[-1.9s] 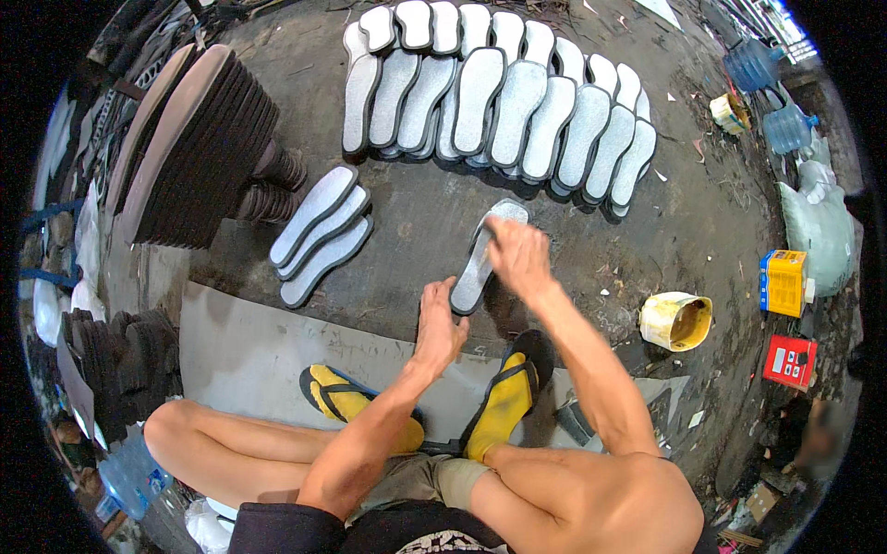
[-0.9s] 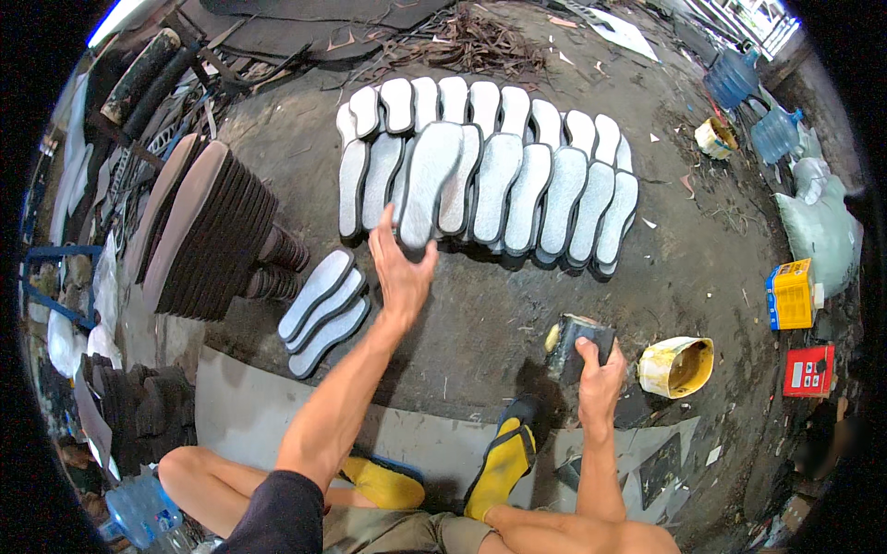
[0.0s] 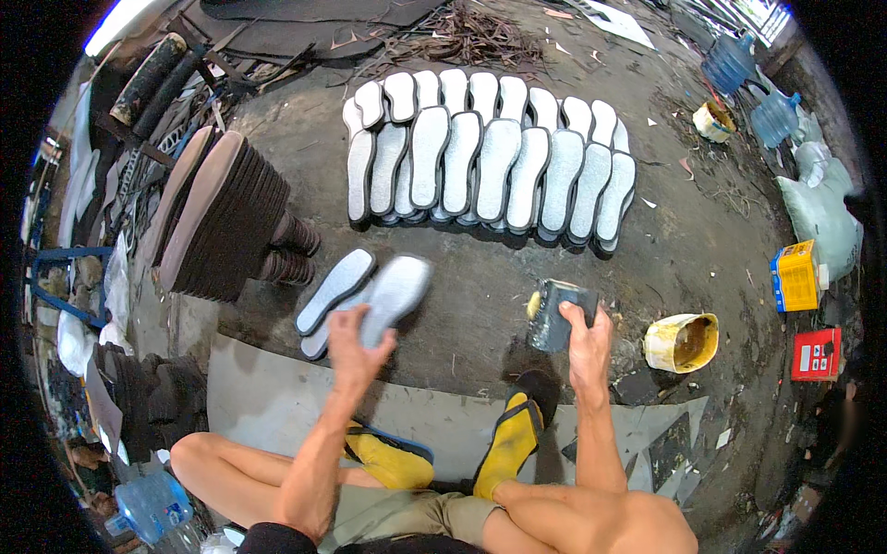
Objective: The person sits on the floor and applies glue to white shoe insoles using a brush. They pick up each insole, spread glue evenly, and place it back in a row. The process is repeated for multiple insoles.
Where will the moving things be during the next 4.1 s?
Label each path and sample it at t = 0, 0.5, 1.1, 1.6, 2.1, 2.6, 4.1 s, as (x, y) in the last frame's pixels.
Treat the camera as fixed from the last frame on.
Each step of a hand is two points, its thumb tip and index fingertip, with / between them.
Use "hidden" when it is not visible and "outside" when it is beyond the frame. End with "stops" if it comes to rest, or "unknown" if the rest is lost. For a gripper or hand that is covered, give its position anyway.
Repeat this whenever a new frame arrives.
dark flat glue spreader: (561, 314) (502, 266) (517, 274) (487, 341) (469, 354) (451, 367) (574, 326)
white insole with black rim: (392, 299) (480, 319) (485, 301) (489, 301) (479, 314) (395, 159) (395, 159)
white insole with black rim: (335, 289) (335, 289) (335, 289) (335, 289) (335, 289) (335, 289) (361, 271)
left hand: (385, 335)/(366, 310) (470, 378)/(466, 338) (481, 361)/(474, 320) (453, 361)/(458, 325) (472, 360)/(460, 325) (400, 351)/(396, 324) (359, 316)/(345, 281)
right hand: (567, 303)/(560, 298) (503, 277)/(499, 261) (516, 285)/(516, 266) (492, 344)/(489, 328) (478, 284)/(464, 270) (456, 365)/(452, 350) (581, 316)/(575, 314)

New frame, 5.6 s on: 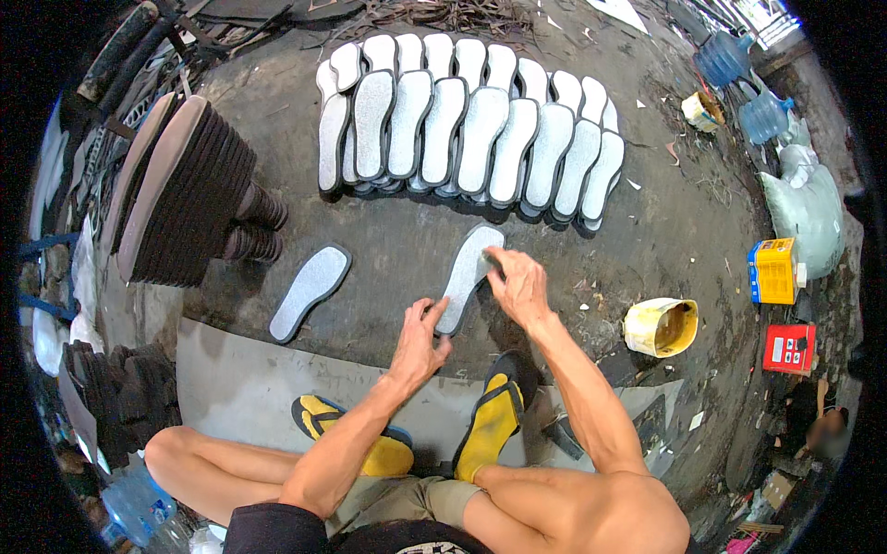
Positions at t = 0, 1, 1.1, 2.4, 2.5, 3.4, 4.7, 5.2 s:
dark flat glue spreader: (492, 259) (473, 239) (467, 248) (547, 306) (547, 306) (682, 321) (525, 253) (475, 247)
white insole with black rim: (467, 277) (459, 286) (458, 286) (330, 119) (336, 127) stops
white insole with black rim: (309, 292) (309, 292) (309, 292) (309, 292) (309, 292) (496, 295) (475, 298) (466, 294)
left hand: (439, 338)/(444, 299) (449, 343)/(438, 302) (448, 343)/(439, 303) (344, 159)/(304, 146) (350, 176)/(315, 162) (453, 330)/(444, 291) (454, 354)/(450, 309) (452, 353)/(452, 310)
right hand: (490, 273)/(490, 253) (476, 250)/(473, 232) (469, 257)/(466, 239) (555, 299)/(551, 299) (555, 299)/(551, 299) (689, 315)/(691, 319) (529, 245)/(528, 244) (482, 254)/(467, 241)

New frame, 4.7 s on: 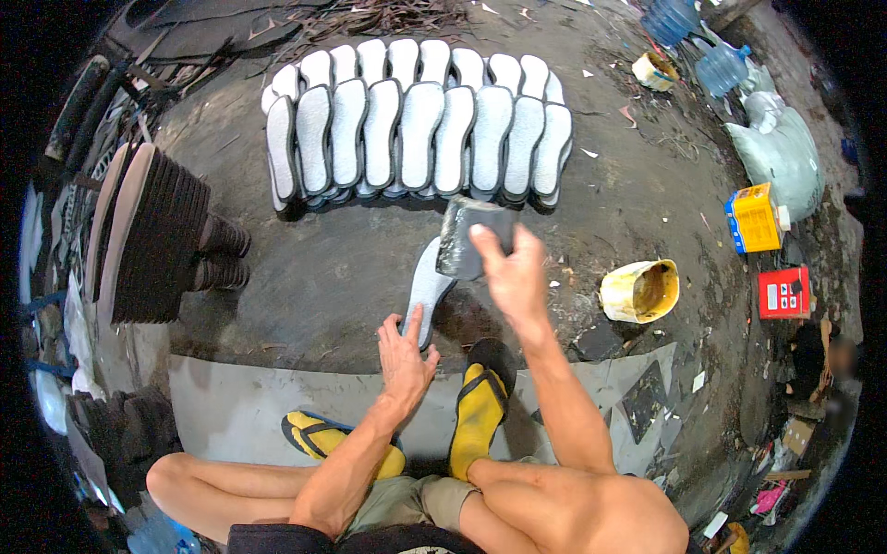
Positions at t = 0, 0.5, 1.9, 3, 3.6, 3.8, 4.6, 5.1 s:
dark flat glue spreader: (474, 238) (433, 242) (444, 300) (403, 337) (648, 297) (653, 320) (453, 290) (587, 310)
white insole with black rim: (427, 291) (428, 289) (434, 272) (432, 270) (432, 270) (432, 273) (434, 272) (329, 185)
left hand: (430, 351)/(418, 307) (428, 351)/(420, 307) (410, 339)/(408, 302) (381, 347)/(373, 321) (408, 344)/(395, 321) (428, 337)/(403, 303) (432, 331)/(393, 289) (343, 255)/(294, 227)
right hand: (476, 229)/(476, 228) (440, 248)/(424, 237) (448, 301)/(439, 280) (415, 337)/(405, 322) (644, 329)/(651, 308) (666, 313)/(660, 304) (462, 306)/(458, 282) (595, 314)/(609, 303)

